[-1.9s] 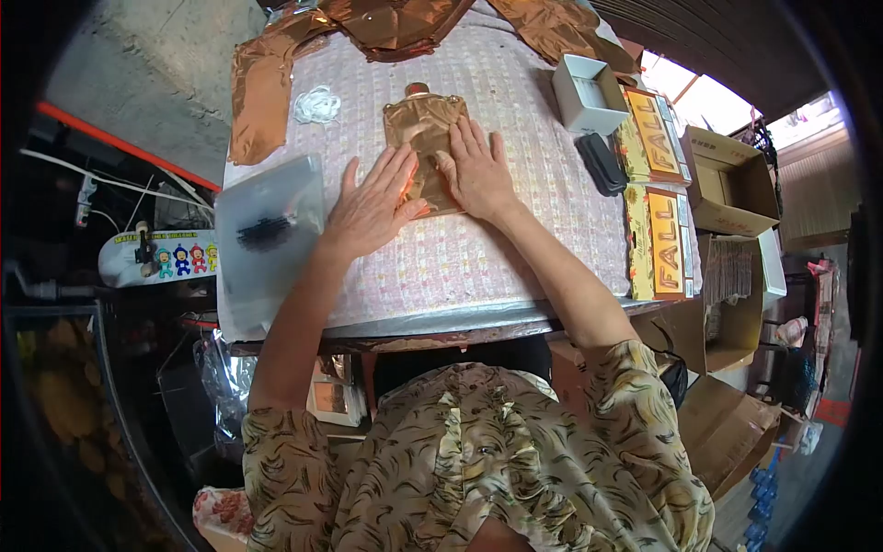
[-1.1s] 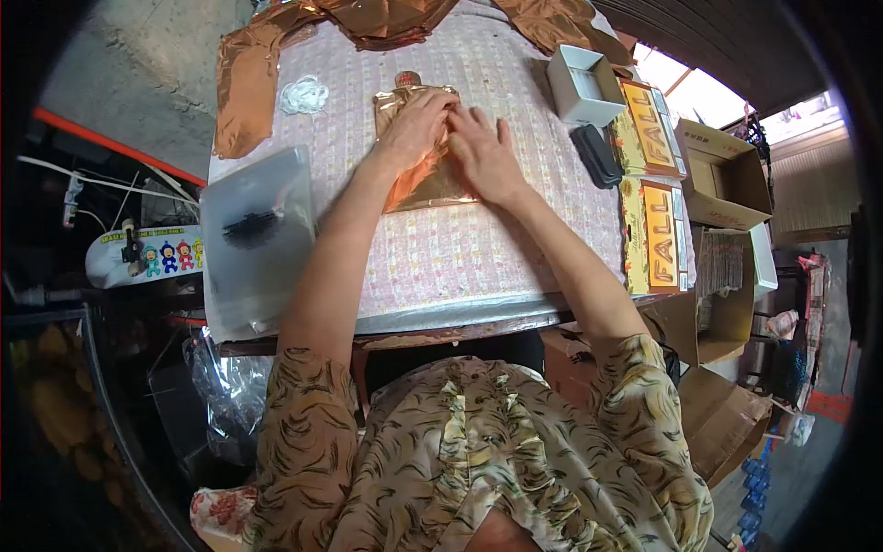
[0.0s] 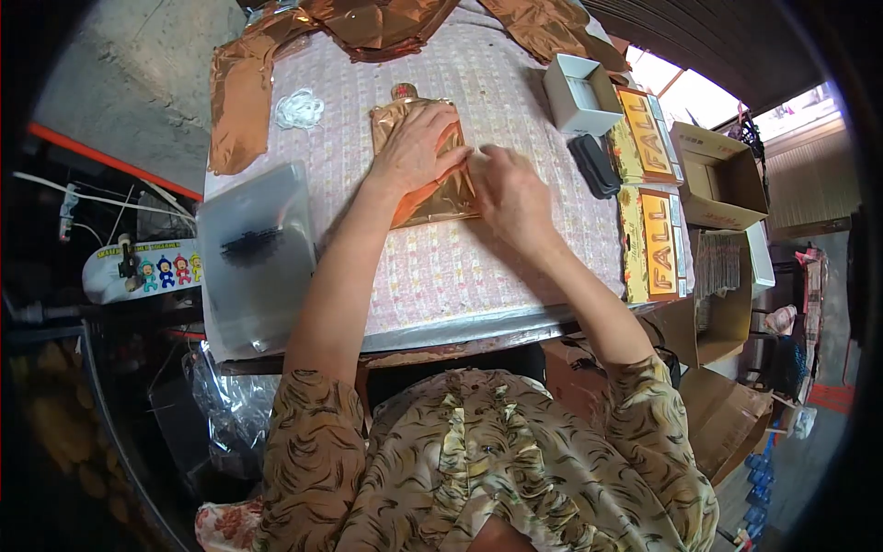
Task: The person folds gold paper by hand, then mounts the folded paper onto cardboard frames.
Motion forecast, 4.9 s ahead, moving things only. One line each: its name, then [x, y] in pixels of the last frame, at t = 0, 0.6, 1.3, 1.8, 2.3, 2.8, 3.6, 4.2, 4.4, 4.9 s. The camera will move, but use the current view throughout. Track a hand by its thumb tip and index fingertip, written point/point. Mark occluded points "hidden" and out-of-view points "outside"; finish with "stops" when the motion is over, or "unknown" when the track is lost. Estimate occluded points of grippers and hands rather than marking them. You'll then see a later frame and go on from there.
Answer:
folded gold foil sheet with round tab: [424, 160] [423, 159] [421, 157] [408, 87] [472, 188] [474, 190] [459, 188] stops
left hand: [466, 149]/[455, 118] [450, 125]/[454, 112] [459, 216]/[427, 151] [424, 182]/[385, 119] [423, 167]/[438, 145] [481, 169]/[493, 151] [407, 131]/[413, 121] stops
right hand: [475, 180]/[482, 163] [460, 134]/[471, 136] [459, 128]/[471, 124] [471, 84]/[471, 81] [516, 216]/[512, 206] [523, 208]/[521, 167] [473, 173]/[488, 133] stops

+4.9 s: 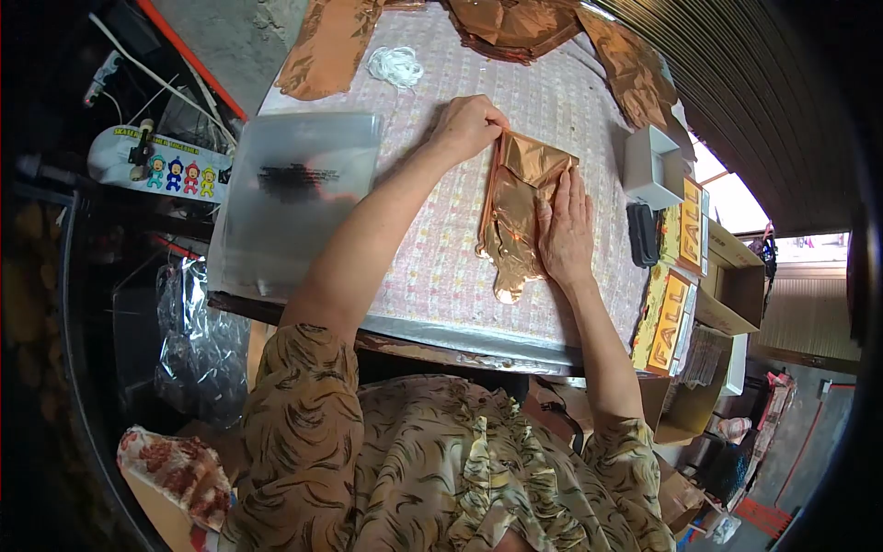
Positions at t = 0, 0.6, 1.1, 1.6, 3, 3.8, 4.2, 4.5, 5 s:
folded gold foil sheet with round tab: [524, 208] [524, 210] [524, 210] [524, 210] [524, 210] [523, 211] [531, 211] [531, 211] [539, 184]
left hand: [499, 128]/[503, 125] [511, 178]/[527, 145] [506, 183]/[526, 150] [506, 181]/[523, 146] [520, 183]/[539, 150] [515, 183]/[541, 152] [488, 204]/[513, 193] [499, 218]/[525, 216] [495, 207]/[498, 198]
right hand: [541, 203]/[569, 172] [541, 202]/[571, 173] [543, 226]/[566, 188] [518, 195]/[554, 160] unknown

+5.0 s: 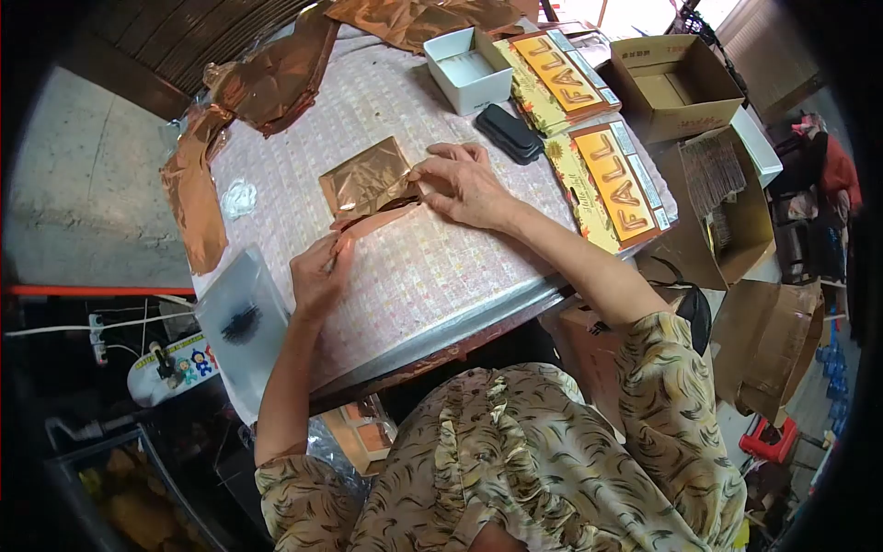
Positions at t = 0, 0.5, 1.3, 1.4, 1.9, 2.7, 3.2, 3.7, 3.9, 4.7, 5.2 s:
folded gold foil sheet with round tab: [373, 190] [372, 190] [374, 207] [376, 208] [378, 212] [372, 204] [379, 212] [367, 194] stops
right hand: [428, 201]/[415, 180] [422, 206]/[421, 194] [423, 205]/[416, 192] [423, 206]/[415, 193] [417, 206]/[420, 194] [420, 207]/[419, 201] [427, 209]/[416, 201] [417, 205]/[418, 196] [414, 203]/[420, 198] [412, 200]/[422, 197] [410, 197]/[416, 190]

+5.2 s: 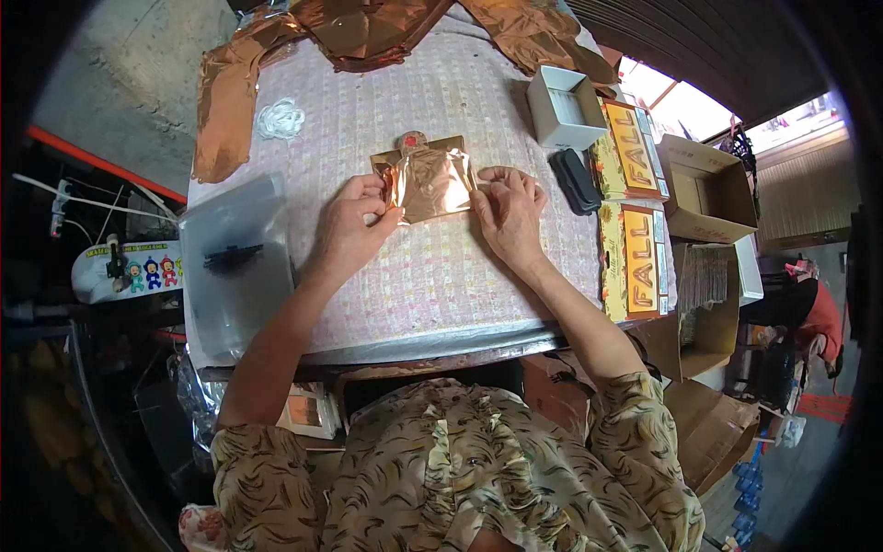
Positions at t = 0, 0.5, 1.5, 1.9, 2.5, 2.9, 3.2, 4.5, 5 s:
left hand: [396, 215]/[385, 218] [396, 222]/[387, 216] [398, 216]/[390, 218] [401, 215]/[391, 219] [399, 221]/[391, 219] [401, 224]/[386, 210] [408, 226]/[411, 189] [416, 233]/[424, 181] [417, 235]/[417, 190]
right hand: [473, 199]/[479, 195] [470, 217]/[478, 207] [477, 211]/[483, 210] [478, 212]/[487, 202] [432, 237]/[463, 180] [432, 237]/[465, 179] unknown

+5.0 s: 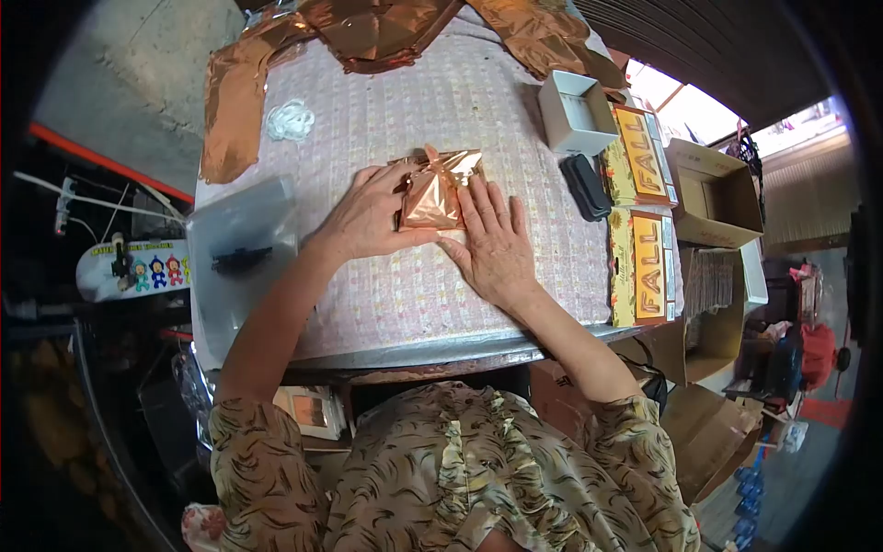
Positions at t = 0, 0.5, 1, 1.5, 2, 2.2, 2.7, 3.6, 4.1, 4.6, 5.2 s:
folded gold foil sheet with round tab: [439, 190] [437, 191] [437, 192] [438, 191] [438, 191] [438, 191] [438, 191] [438, 191] [438, 191] [438, 191] [438, 233]
left hand: [428, 240]/[429, 195] [414, 222]/[395, 227] [411, 219]/[396, 229] [438, 227]/[446, 186] [436, 227]/[443, 184] [434, 224]/[442, 183] [406, 156]/[395, 120] [437, 226]/[439, 180] [436, 226]/[440, 179] [423, 232]/[431, 206] [427, 230]/[436, 199]

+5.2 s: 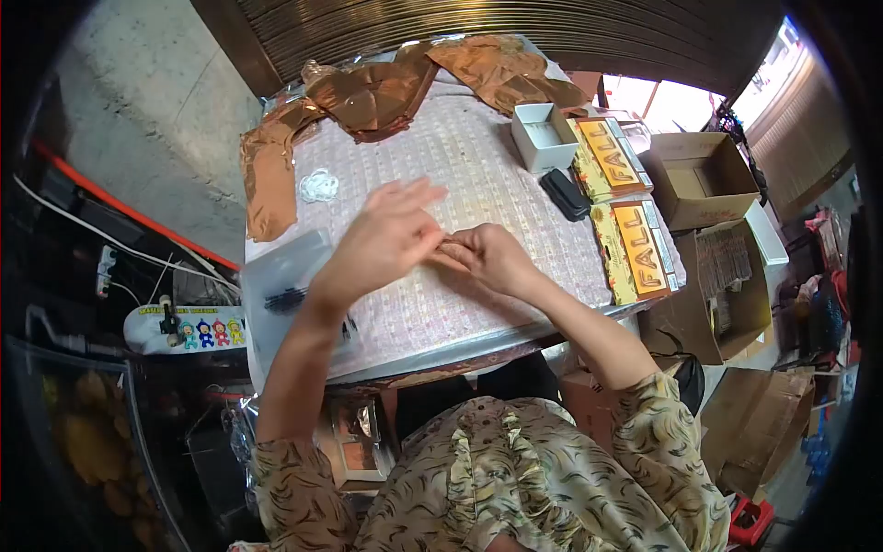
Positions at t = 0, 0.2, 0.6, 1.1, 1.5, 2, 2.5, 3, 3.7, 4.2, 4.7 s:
folded gold foil sheet with round tab: [444, 250] [432, 256] [455, 276] [459, 285] [459, 277] [491, 260] [462, 251] [456, 236] [463, 200] [443, 231] [450, 240]
left hand: [430, 238]/[434, 217] [352, 217]/[376, 202] [438, 282]/[442, 270] [442, 282]/[447, 271] [440, 276]/[442, 266] [403, 259]/[432, 239] [388, 254]/[431, 246] [423, 278]/[436, 272] [428, 278]/[422, 257] [421, 258]/[398, 238] [438, 277]/[436, 258]
right hand: [448, 249]/[455, 249] [462, 252]/[458, 268] [489, 269]/[484, 277] [496, 247]/[491, 261] [492, 267]/[490, 275] [509, 257]/[504, 264] [500, 246]/[495, 256] [496, 233]/[494, 240] [499, 211]/[496, 207] [460, 263]/[466, 214] [500, 264]/[484, 245]

